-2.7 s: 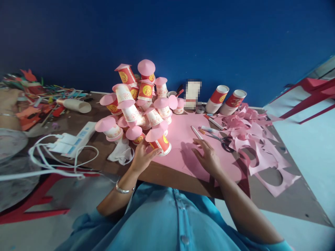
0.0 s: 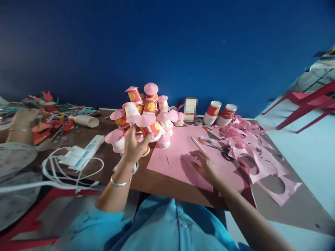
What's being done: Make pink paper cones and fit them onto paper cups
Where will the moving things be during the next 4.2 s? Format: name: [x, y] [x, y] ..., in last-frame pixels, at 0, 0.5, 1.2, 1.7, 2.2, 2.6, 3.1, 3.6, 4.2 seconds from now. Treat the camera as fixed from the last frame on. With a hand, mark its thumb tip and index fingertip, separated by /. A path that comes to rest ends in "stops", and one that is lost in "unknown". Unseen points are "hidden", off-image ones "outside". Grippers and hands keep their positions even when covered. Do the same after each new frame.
red paper cup with pink cone top: [150, 126] [170, 138] [151, 108] [150, 110] [148, 112] [150, 116] stops
white pen: [198, 146] [198, 146] [198, 146] [198, 146] [198, 146] [198, 146] [198, 146] [197, 140] [209, 136]
left hand: [152, 133]/[143, 125] [172, 146]/[165, 134] [163, 163]/[165, 158] [164, 163]/[166, 162] [164, 162]/[167, 163] [164, 163]/[167, 163] [176, 162]/[185, 157] [189, 156]/[192, 146] [187, 149]/[187, 153]
right hand: [193, 160]/[188, 155] [169, 151]/[171, 134] [150, 116]/[156, 104] [149, 117]/[155, 107] [149, 120]/[155, 109] [154, 121]/[158, 110] [196, 142]/[193, 140] [201, 145]/[197, 142] [207, 141]/[206, 136]

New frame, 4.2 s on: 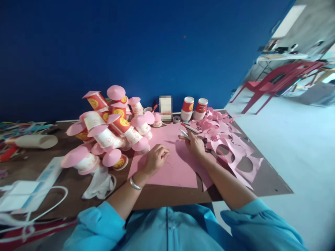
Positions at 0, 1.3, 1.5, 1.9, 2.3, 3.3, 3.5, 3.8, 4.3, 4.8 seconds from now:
crumpled white tissue: [99, 184] [99, 184] [99, 184] [99, 184] [99, 184] [91, 196] [94, 193] [101, 180] [108, 182] [111, 182]
thin tape ring: [107, 186] [107, 186] [107, 186] [107, 186] [109, 188] [114, 191] [134, 186] [178, 154] [181, 158] [181, 158]
left hand: [167, 152]/[167, 155] [181, 179]/[178, 154] [180, 186]/[178, 159] [159, 187]/[157, 169] [123, 191]/[123, 180] [82, 199]/[85, 207] [90, 195]/[94, 195] [107, 184]/[107, 180] [115, 186]/[110, 177] [115, 181]/[106, 169]
right hand: [186, 138]/[185, 133] [184, 141]/[182, 136] [184, 141]/[182, 137] [183, 141]/[182, 137] [183, 142]/[181, 136] [114, 202]/[114, 200] [138, 199]/[139, 199] [185, 162]/[182, 166] [194, 167]/[191, 166] [208, 180]/[207, 179]

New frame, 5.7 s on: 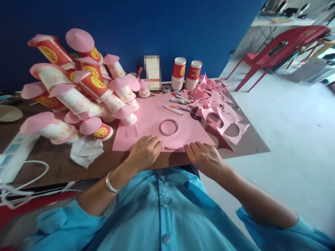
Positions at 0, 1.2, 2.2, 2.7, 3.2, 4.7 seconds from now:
thin tape ring: [169, 127] [169, 127] [154, 133] stops
left hand: [160, 146]/[162, 145] [139, 145]/[144, 146] [140, 147]/[143, 148] [140, 148]/[143, 149] [140, 149]/[143, 149] [139, 156]/[146, 153]
right hand: [192, 147]/[190, 151] [169, 158]/[172, 155] [165, 137]/[163, 140] [166, 137]/[163, 139] [167, 138]/[161, 138] [189, 147]/[186, 147]

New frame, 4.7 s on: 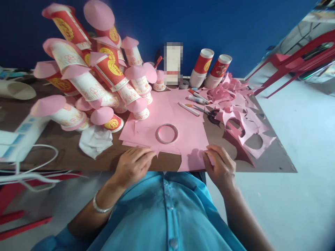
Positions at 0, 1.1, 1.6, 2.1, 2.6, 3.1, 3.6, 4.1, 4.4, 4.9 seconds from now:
white pen: [189, 109] [187, 108] [190, 106] [171, 112] [154, 120] [163, 114] [185, 124] [189, 146] [186, 149] [213, 148]
left hand: [149, 155]/[157, 153] [174, 145]/[175, 129] [183, 157]/[181, 133] [183, 162]/[178, 132] [184, 163]/[177, 132] [183, 161]/[178, 132] [180, 160]/[179, 133] [178, 156]/[180, 132] [176, 154]/[181, 132] [178, 151]/[181, 130]
right hand: [205, 153]/[202, 153] [190, 110]/[188, 110] [194, 105]/[195, 103] [171, 100]/[175, 107] [147, 111]/[153, 115] [160, 103]/[164, 108] [190, 117]/[190, 122] [189, 148]/[184, 147] [186, 153]/[180, 152] [223, 152]/[218, 151]

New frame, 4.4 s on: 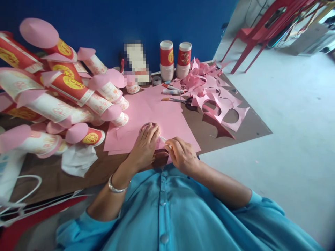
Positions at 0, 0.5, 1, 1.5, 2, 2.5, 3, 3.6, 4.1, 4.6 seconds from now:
white pen: [166, 142] [188, 135] [190, 138] [192, 137] [192, 136] [193, 133] [167, 135] [191, 101] [244, 97] [232, 119]
thin tape ring: [149, 132] [149, 132] [150, 132] [135, 125] [121, 118] [152, 132] stops
left hand: [163, 149]/[161, 128] [164, 146]/[161, 126] [154, 137]/[151, 123] [144, 135]/[131, 114] [126, 128]/[118, 110] [158, 140]/[155, 122] [164, 136]/[164, 134] [148, 137]/[152, 135] [153, 141]/[159, 137] [154, 142]/[159, 140]
right hand: [167, 146]/[162, 147] [199, 135]/[196, 136] [199, 136]/[197, 137] [204, 134]/[201, 135] [204, 134]/[201, 134] [201, 135]/[200, 134] [177, 138]/[175, 140] [196, 96]/[203, 100] [241, 94]/[240, 97] [234, 119]/[233, 118]

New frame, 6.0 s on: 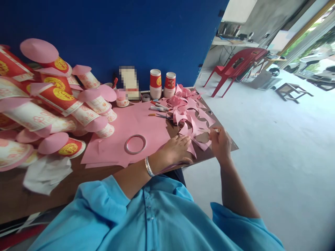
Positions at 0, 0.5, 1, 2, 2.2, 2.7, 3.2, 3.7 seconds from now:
white pen: [214, 130] [212, 125] [185, 119] [157, 138] [160, 135] [183, 117] [168, 114] [160, 106]
clear pen cap with orange tip: [157, 115] [157, 115] [157, 114] [147, 138] [153, 133] [160, 122] [164, 114] hidden
pink paper offcut with round holes: [202, 132] [200, 132] [193, 129] stops
left hand: [192, 161]/[191, 140] [192, 147]/[195, 137] [150, 114]/[155, 116] [144, 138]/[146, 138] [141, 141]/[144, 133] [129, 140]/[134, 138] stops
right hand: [211, 129]/[209, 130] [212, 126]/[214, 126] [192, 122]/[189, 121] [164, 136]/[161, 138] [166, 136]/[164, 134] [188, 118]/[184, 117] [176, 114]/[174, 115] [161, 107]/[164, 103]

